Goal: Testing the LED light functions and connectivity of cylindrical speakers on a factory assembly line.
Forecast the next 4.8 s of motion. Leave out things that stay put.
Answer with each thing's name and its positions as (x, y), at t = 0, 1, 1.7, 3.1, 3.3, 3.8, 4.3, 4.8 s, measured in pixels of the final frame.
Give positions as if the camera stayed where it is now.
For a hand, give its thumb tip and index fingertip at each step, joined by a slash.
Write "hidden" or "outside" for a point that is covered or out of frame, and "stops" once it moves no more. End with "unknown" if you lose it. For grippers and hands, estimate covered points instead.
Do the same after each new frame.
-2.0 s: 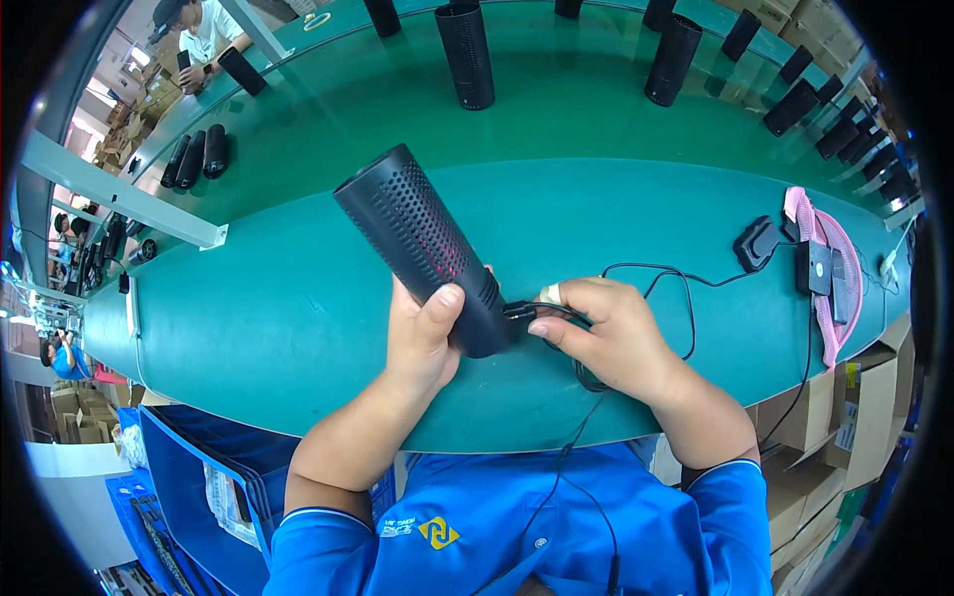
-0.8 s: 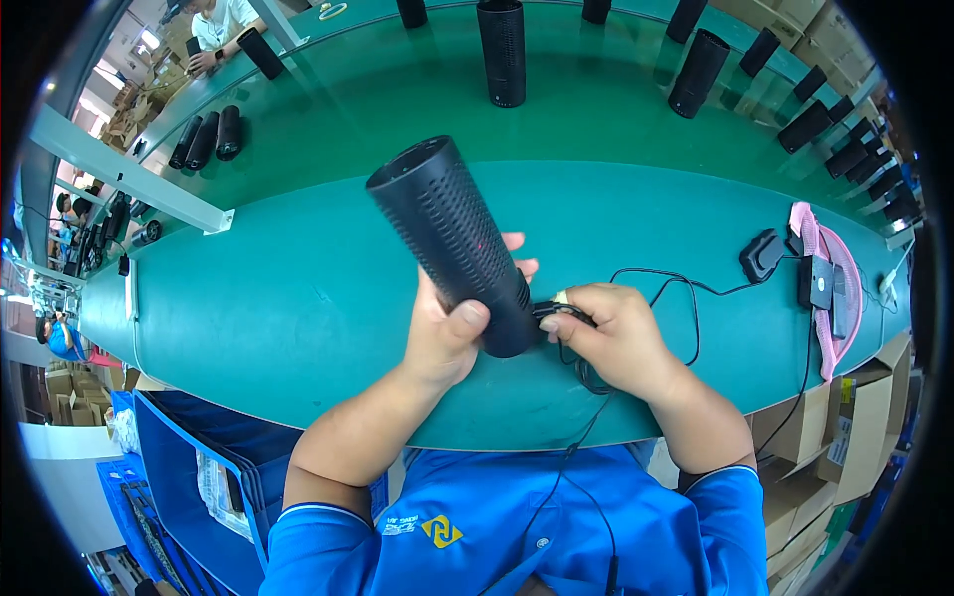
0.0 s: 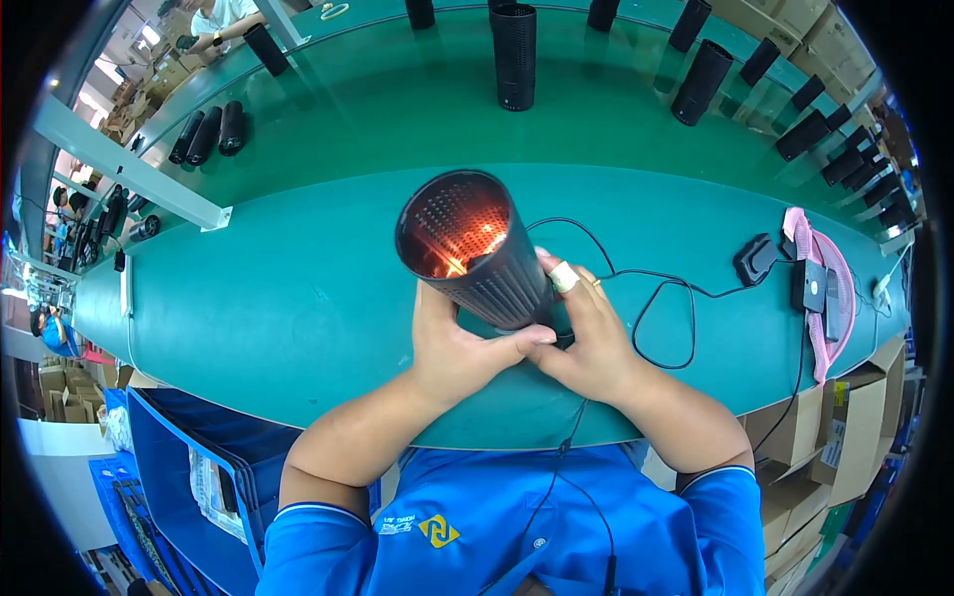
black cylindrical speaker: (477, 253) (567, 367) (564, 380) (550, 376) (545, 373) (541, 386) (495, 388) (533, 384)
black charging cable: (634, 273) (614, 271) (611, 268) (602, 266) (601, 265) (598, 266) (581, 257) (579, 259)
left hand: (537, 333)/(487, 250) (531, 348)/(530, 293) (529, 349)/(530, 304) (513, 345)/(510, 303) (507, 343)/(503, 301) (498, 345)/(490, 311) (482, 345)/(449, 302) (493, 343)/(473, 304)
right hand: (522, 344)/(530, 260) (522, 342)/(538, 275) (521, 340)/(539, 285) (510, 335)/(521, 282) (508, 332)/(518, 282) (509, 331)/(528, 267) (506, 344)/(501, 269) (508, 321)/(504, 266)

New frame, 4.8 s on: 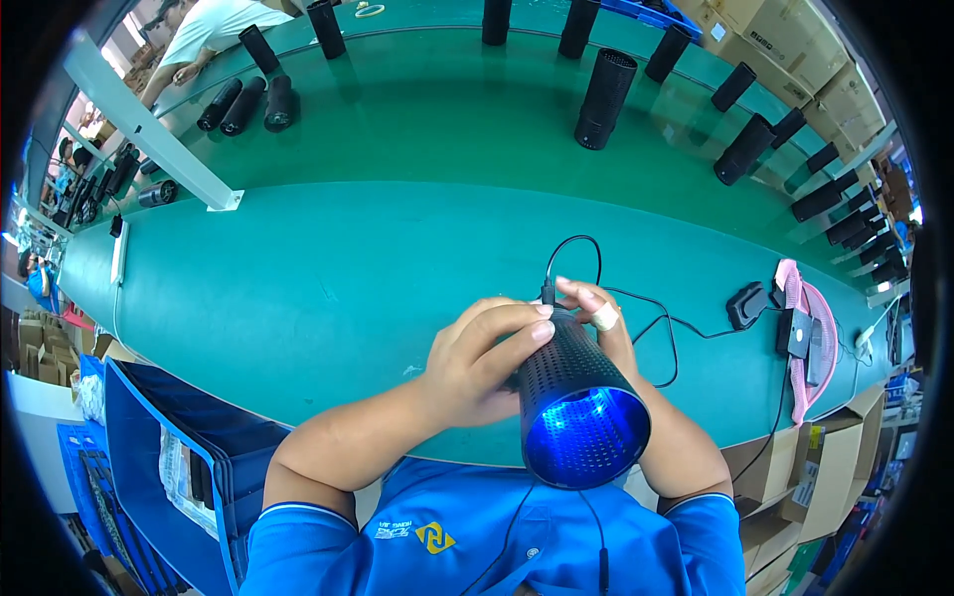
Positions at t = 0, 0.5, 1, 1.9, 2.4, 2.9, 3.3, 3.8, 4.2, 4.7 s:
black cylindrical speaker: (578, 399) (494, 386) (481, 304) (557, 425) (578, 433) (577, 429) (553, 412) (447, 249) (499, 286) (400, 229)
black charging cable: (623, 292) (623, 291) (635, 292) (633, 292) (636, 296) (633, 294) (632, 294) (634, 290) (663, 294) (633, 303)
left hand: (544, 360)/(552, 323) (565, 398)/(549, 314) (561, 372)/(553, 302) (549, 393)/(560, 350) (553, 396)/(573, 363) (556, 394)/(570, 361) (548, 390)/(557, 335) (499, 312)/(467, 225) (528, 354)/(501, 253) (363, 271)/(388, 188)
right hand: (547, 342)/(561, 291) (551, 360)/(544, 329) (558, 354)/(544, 348) (562, 349)/(534, 346) (564, 358)/(538, 330) (560, 360)/(543, 329) (563, 343)/(545, 328) (570, 352)/(552, 355) (559, 349)/(560, 325) (657, 325)/(664, 320)

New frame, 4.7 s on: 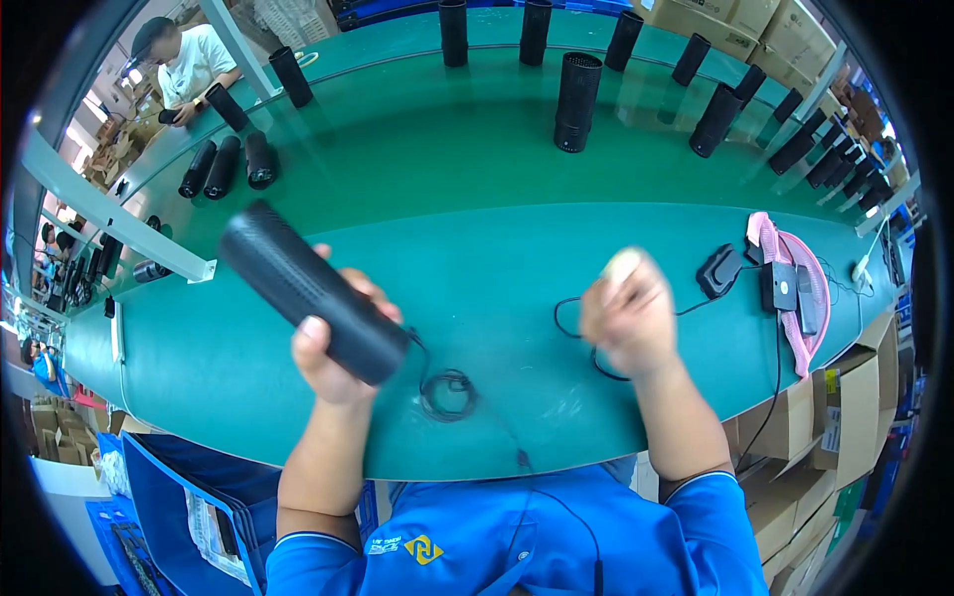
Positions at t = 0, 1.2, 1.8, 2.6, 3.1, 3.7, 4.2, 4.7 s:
black cylindrical speaker: (313, 292) (331, 181) (423, 102) (416, 99) stops
black cylindrical speaker: (261, 159) (261, 159) (261, 159) (261, 159) (273, 150) (357, 239) (374, 310) (382, 299)
black charging cable: (566, 305) (666, 305) (662, 294) (644, 303) (563, 318) (633, 330) (621, 329) (616, 331)
coiled black audio cable: (447, 393) (447, 393) (490, 394) (543, 394) (526, 353) (524, 399) (517, 411) (516, 412)
left hand: (313, 324)/(327, 246) (315, 187)/(314, 182) (407, 126)/(375, 111) (249, 172)/(213, 166) (269, 149)/(269, 159) (344, 283)/(400, 244) (450, 381)/(418, 285) (470, 379)/(430, 287)
right hand: (595, 321)/(602, 315) (731, 355)/(650, 416) (715, 339)/(619, 425) (569, 297)/(542, 302) (607, 262)/(580, 264) (542, 320)/(525, 341) (502, 351)/(508, 369) (490, 360)/(502, 370)

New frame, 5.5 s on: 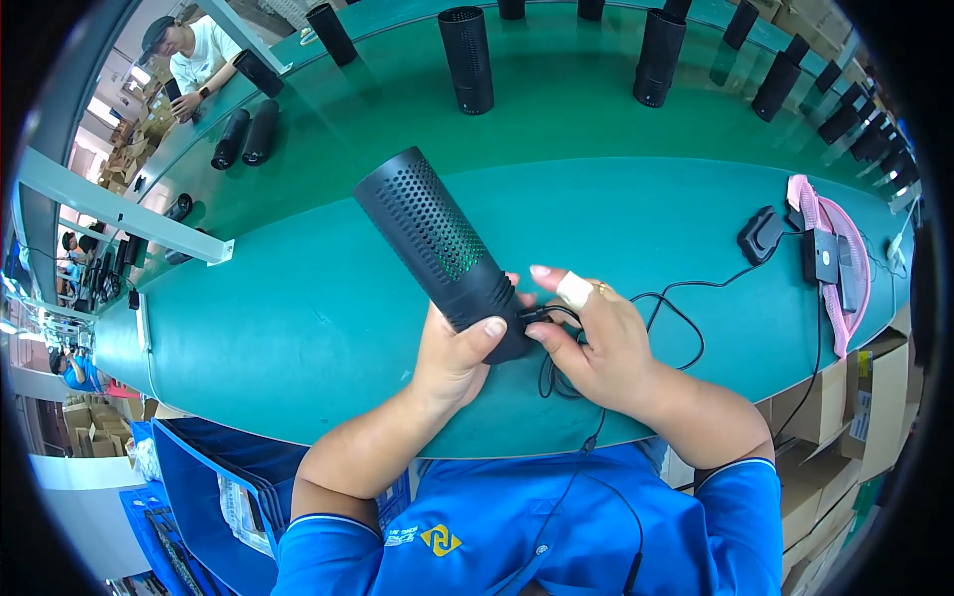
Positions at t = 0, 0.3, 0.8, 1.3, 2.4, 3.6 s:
black cylindrical speaker: (443, 255) (430, 253) (423, 253) (428, 256) (546, 387) (540, 391)
black charging cable: (663, 295) (656, 295) (655, 296) (654, 297) (626, 292) (628, 292)
left hand: (502, 326)/(498, 268) (494, 329)/(477, 266) (492, 324)/(480, 261) (478, 300)/(429, 236) (508, 353)/(505, 293) (501, 354)/(499, 299)
right hand: (535, 324)/(533, 276) (534, 333)/(543, 320) (536, 327)/(545, 320) (556, 309)/(544, 272) (525, 323)/(515, 279) (514, 336)/(505, 285)

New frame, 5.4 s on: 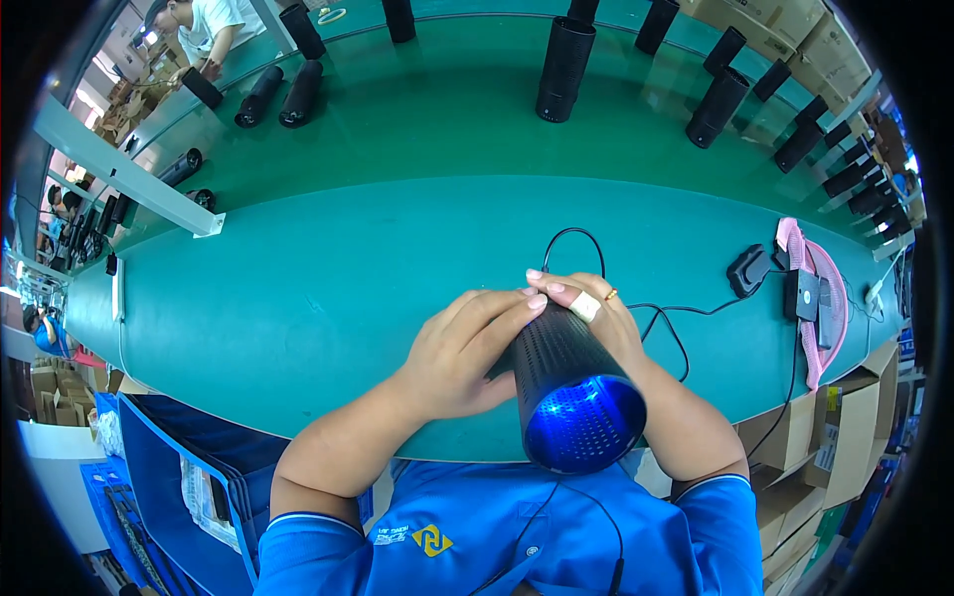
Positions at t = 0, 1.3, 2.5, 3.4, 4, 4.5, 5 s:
black cylindrical speaker: (574, 383) (553, 391) (584, 407) (452, 257) (409, 250) (424, 158) (426, 71)
black charging cable: (648, 307) (616, 280) (606, 278) (572, 289) (613, 297) (612, 295) (578, 269)
coiled black audio cable: hidden hidden hidden (489, 390) (489, 390) (560, 353) (530, 321)
left hand: (521, 355)/(538, 300) (524, 383)/(534, 306) (527, 378)/(539, 323) (496, 317)/(447, 234) (436, 300)/(411, 212) (438, 174)/(439, 119) (458, 89)/(410, 54)
right hand: (536, 337)/(539, 281) (556, 333)/(536, 324) (544, 336)/(527, 318) (565, 351)/(559, 347) (680, 254)/(670, 245) (707, 262)/(700, 272) (637, 268)/(619, 271)

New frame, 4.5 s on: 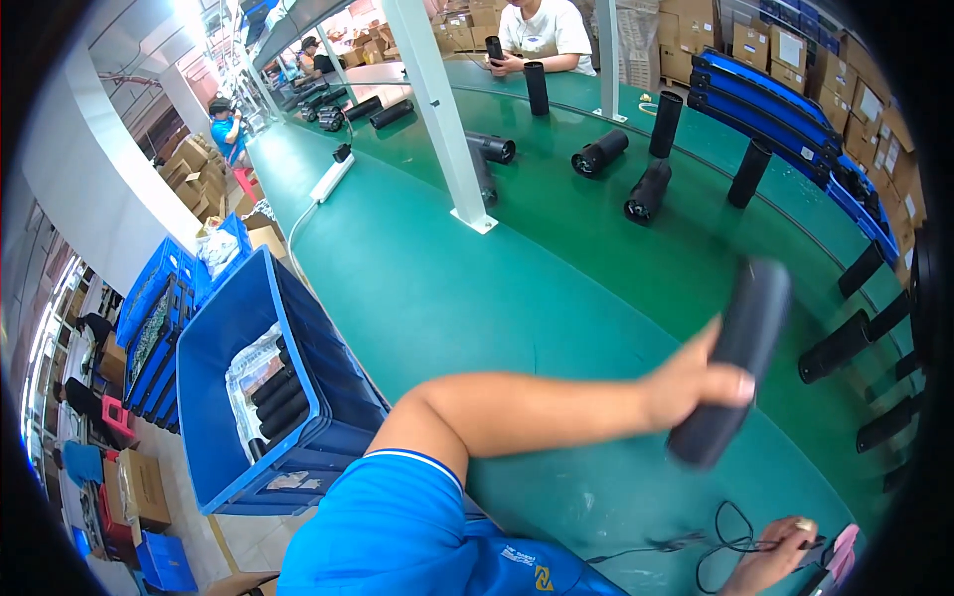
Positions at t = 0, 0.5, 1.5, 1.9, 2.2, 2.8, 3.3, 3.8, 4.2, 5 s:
black cylindrical speaker: (730, 362) (759, 277) stops
black cylindrical speaker: (648, 192) (648, 192) (694, 405) (673, 435) (664, 449) (674, 506) (677, 458) (677, 463) (676, 453) (691, 434)
black charging cable: (730, 521) (736, 495) (762, 511) (761, 517) (758, 517) (736, 531) (738, 547) (731, 533) (727, 532) (746, 515)
coiled black audio cable: (678, 542) (693, 518) (690, 531) (663, 568) (697, 522) (637, 554) (639, 550) (626, 563) (621, 564) (632, 558)
left hand: (742, 395)/(755, 338) (749, 286)/(734, 224) (665, 464)/(693, 415) (639, 491)/(692, 416) (625, 510)/(693, 427) (636, 549)/(693, 494) (647, 511)/(691, 458) (643, 509)/(689, 455) (649, 491)/(684, 445) (666, 466)/(691, 433)
right hand: (797, 537)/(789, 541) (768, 520)/(756, 514) (704, 522)/(689, 522) (687, 525)/(671, 536) (674, 529)/(659, 544) (677, 518)/(668, 528) (680, 529)/(718, 487) (655, 541)/(661, 532) (651, 527)/(646, 543) (682, 507)/(684, 503)

